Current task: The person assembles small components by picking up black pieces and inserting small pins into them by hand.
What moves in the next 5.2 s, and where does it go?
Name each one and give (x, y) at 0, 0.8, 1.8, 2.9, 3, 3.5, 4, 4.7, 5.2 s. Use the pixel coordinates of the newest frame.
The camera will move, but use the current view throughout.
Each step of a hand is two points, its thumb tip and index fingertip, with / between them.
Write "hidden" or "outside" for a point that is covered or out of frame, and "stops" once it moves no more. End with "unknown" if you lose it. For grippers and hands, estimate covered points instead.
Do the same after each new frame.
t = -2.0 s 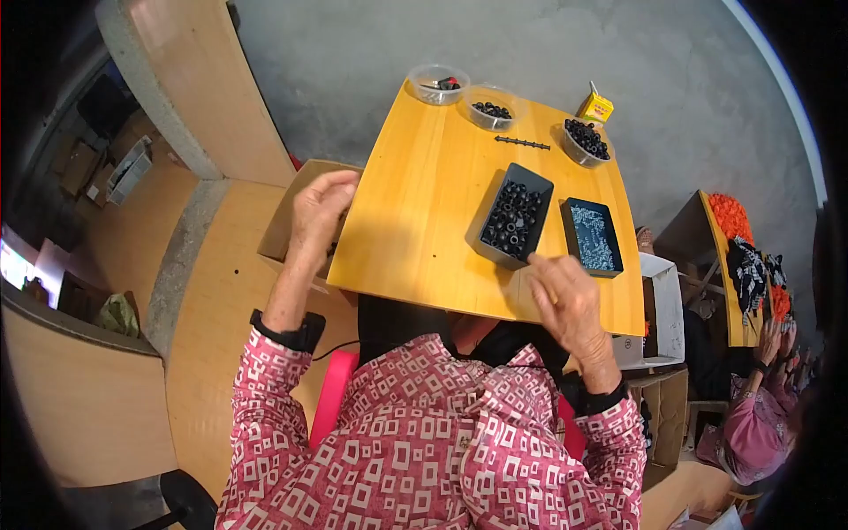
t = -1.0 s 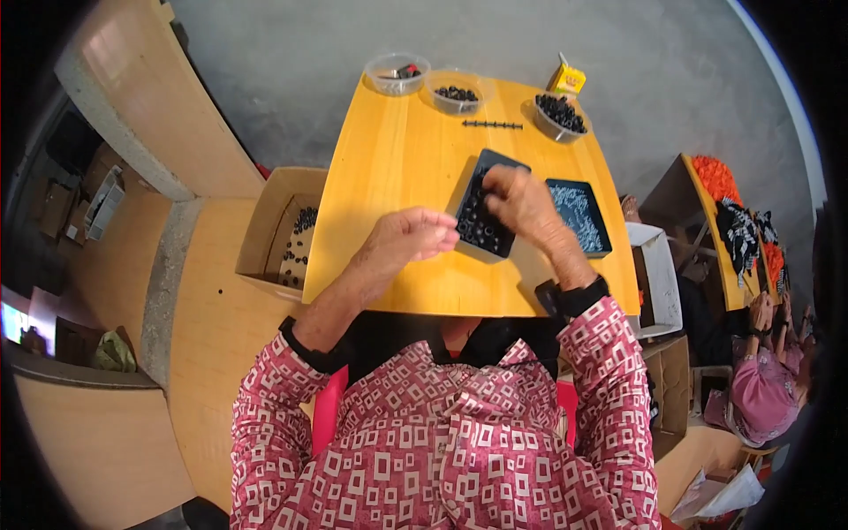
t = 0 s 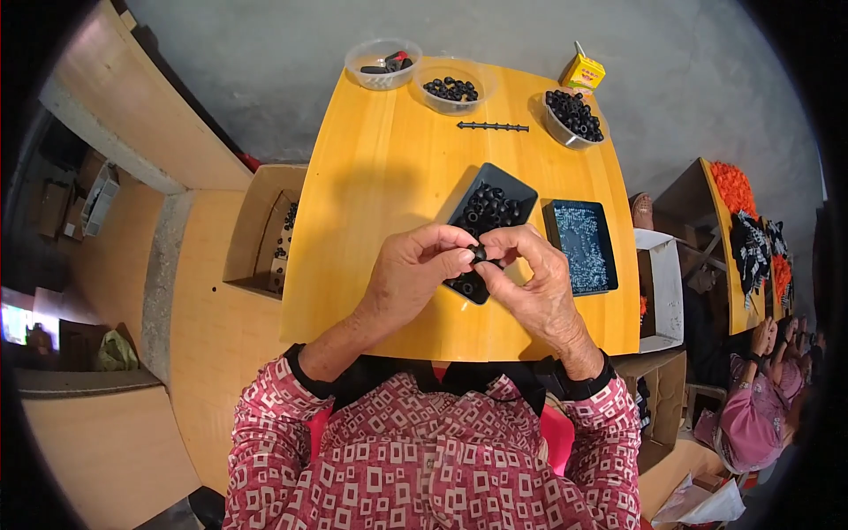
round black plastic bead: (477, 253) (501, 293) (501, 346) (497, 381) (502, 384) (515, 377) hidden hidden hidden
left hand: (465, 258)/(472, 249) (489, 301)/(498, 285) (488, 353)/(497, 337) (487, 379)/(510, 313) (494, 383)/(515, 312) (499, 366)/(515, 326) (487, 361)/(501, 328) (275, 218)/(276, 209) (408, 284)/(416, 264)
right hand: (484, 268)/(488, 254) (499, 299)/(507, 291) (511, 351)/(516, 354) (493, 396)/(491, 366) (494, 394)/(494, 366) (501, 385)/(516, 368) (484, 371)/(495, 348) (500, 238)/(497, 222) (487, 264)/(489, 247)

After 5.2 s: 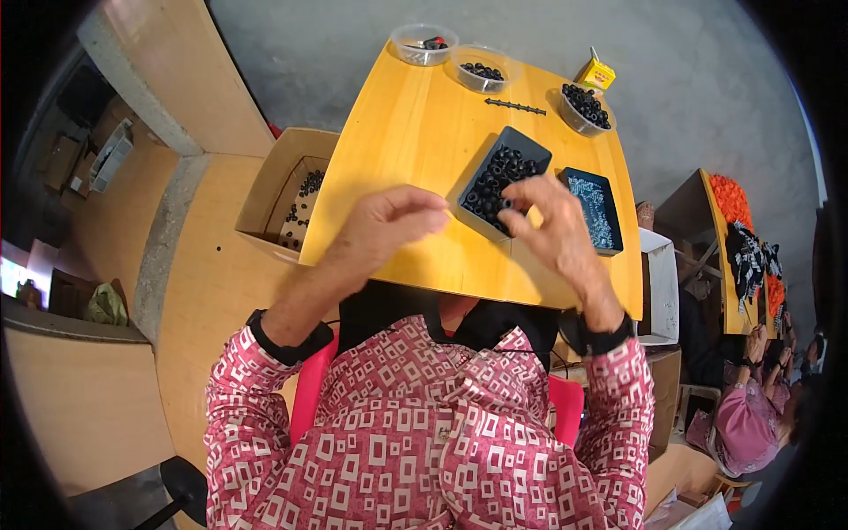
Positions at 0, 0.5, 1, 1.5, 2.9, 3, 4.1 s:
round black plastic bead: (507, 204) (486, 190) (488, 254) (509, 277) (528, 256) (529, 257) (520, 263)
tiny metal pin: hidden hidden hidden hidden (552, 263) (549, 263) (530, 278)
left hand: (436, 221)/(443, 207) (479, 193)/(489, 183) (479, 247)/(485, 239) (504, 273)/(510, 264) (514, 252)/(525, 245) (514, 253)/(525, 246) (517, 271)/(521, 255)
right hand: (509, 215)/(512, 198) (571, 185)/(573, 172) (603, 223)/(607, 209) (588, 238)/(584, 224) (557, 273)/(564, 263) (553, 274)/(560, 264) (534, 288)/(534, 273)

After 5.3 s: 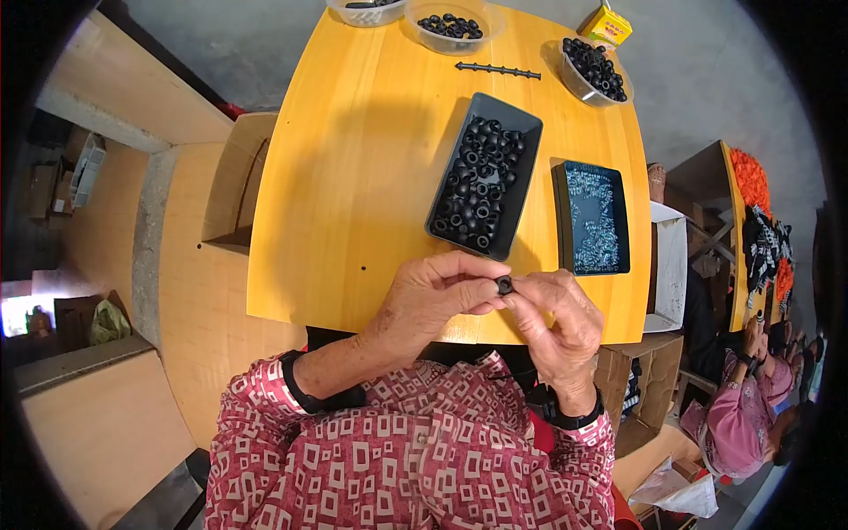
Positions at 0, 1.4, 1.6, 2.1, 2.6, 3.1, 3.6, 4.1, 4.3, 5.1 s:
round black plastic bead: (504, 285) (500, 289) (501, 290) (498, 289) (490, 287) (489, 287) (493, 291) (497, 296) (493, 302) (465, 299)
left hand: (488, 288)/(498, 271) (491, 295)/(501, 277) (491, 294)/(500, 278) (487, 290)/(498, 278) (478, 286)/(490, 277) (483, 293)/(491, 278) (515, 296)/(527, 277) (491, 303)/(499, 284) (485, 308)/(492, 292) (459, 305)/(464, 291)
right hand: (513, 297)/(519, 280) (505, 306)/(512, 294) (506, 301)/(512, 289) (507, 307)/(518, 285) (505, 305)/(510, 284) (502, 305)/(502, 289) (540, 273)/(511, 259) (551, 276)/(548, 235) (516, 275)/(520, 229) (521, 256)/(528, 227)

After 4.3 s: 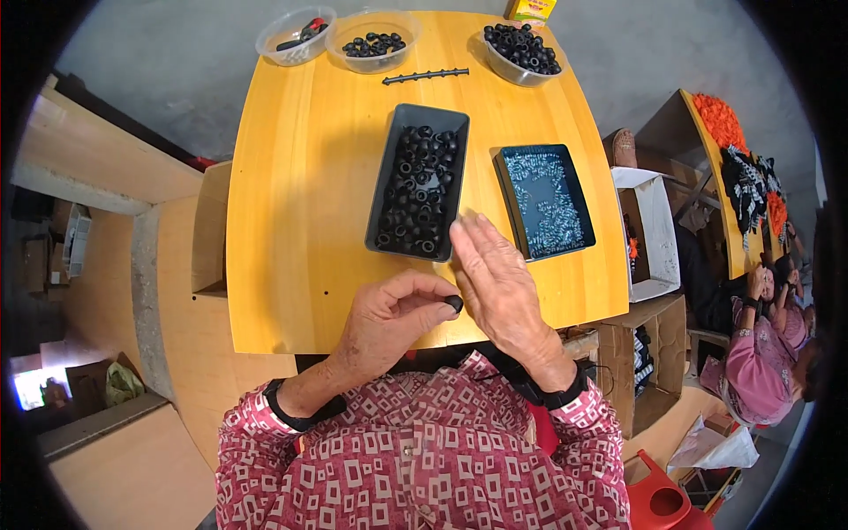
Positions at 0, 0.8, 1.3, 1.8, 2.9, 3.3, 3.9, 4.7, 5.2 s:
dark rectangular tray of black beads: (417, 183) (419, 184) (413, 180) (406, 184) (406, 184) (406, 184) (407, 191) (392, 204) (392, 204)
round black plastic bead: (453, 303) (429, 304) (376, 261) (412, 263) (438, 275) (401, 270) (380, 262) (354, 253) (365, 256)
left hand: (446, 310)/(451, 293) (424, 311)/(428, 297) (371, 269)/(371, 250) (401, 268)/(408, 251) (426, 276)/(435, 263) (389, 273)/(401, 254) unknown
right hand: (475, 272)/(466, 228) (478, 252)/(476, 223) (452, 243)/(451, 231) (472, 251)/(468, 238) (452, 289)/(449, 272) (437, 275)/(439, 228) (445, 276)/(450, 264) (467, 255)/(470, 226) (437, 188)/(439, 180)

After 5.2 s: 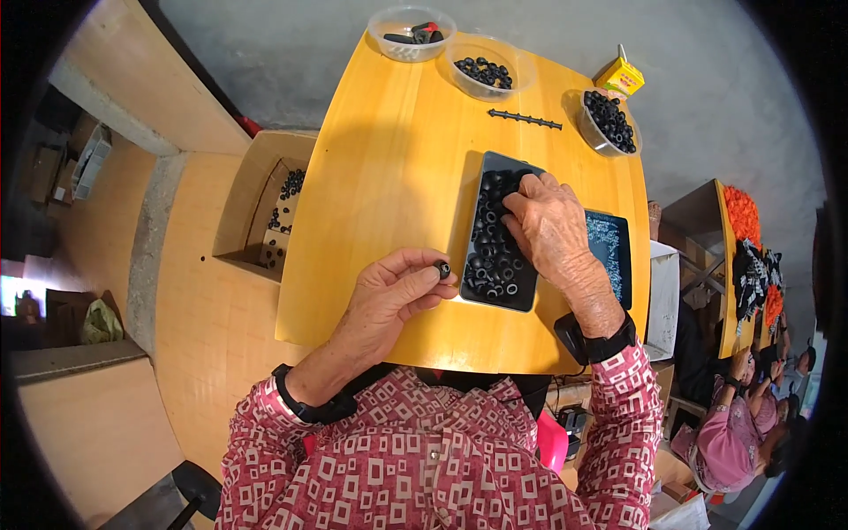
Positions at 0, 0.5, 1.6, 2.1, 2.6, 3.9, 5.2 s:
round black plastic bead: (441, 269) (444, 272) (491, 312) (501, 337) (505, 353) (510, 366) (512, 370)
small black ring insert: hidden hidden (521, 309) (511, 344) (514, 359) (517, 372) (520, 372)
left hand: (430, 270)/(442, 258) (434, 273)/(446, 261) (477, 310)/(493, 299) (488, 336)/(502, 326) (493, 348)/(507, 336) (500, 365)/(510, 352) (501, 368)/(510, 357)
right hand: (510, 221)/(513, 213) (509, 220)/(509, 206) (518, 316)/(525, 307) (505, 351)/(521, 346) (515, 365)/(524, 359) (522, 379)/(527, 367) (522, 379)/(528, 368)

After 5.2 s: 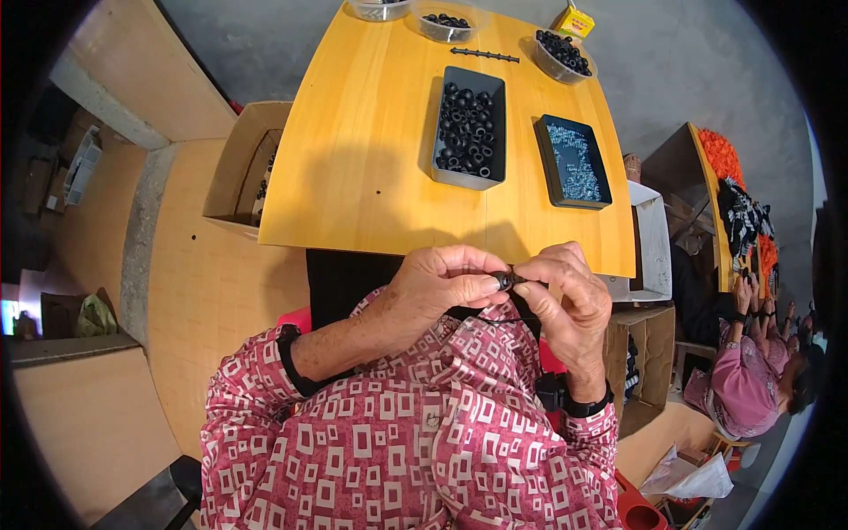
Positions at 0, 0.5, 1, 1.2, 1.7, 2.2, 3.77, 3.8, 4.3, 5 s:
round black plastic bead: (504, 281) (501, 281) (495, 275) (496, 273) (492, 282) (493, 282) (495, 276) (494, 276) (464, 265) (489, 251)
left hand: (492, 279)/(501, 273) (492, 278)/(501, 272) (488, 274)/(494, 270) (483, 269)/(492, 264) (485, 268)/(491, 272) (486, 271)/(489, 273) (482, 256)/(490, 266) (480, 251)/(489, 262) (473, 208)/(507, 229) (463, 206)/(489, 217)
right hand: (516, 289)/(520, 272) (514, 291)/(515, 274) (498, 291)/(504, 265) (490, 284)/(501, 255) (489, 289)/(496, 259) (485, 287)/(498, 256) (485, 274)/(503, 263) (485, 274)/(503, 262) (458, 266)/(473, 257) (479, 252)/(493, 241)

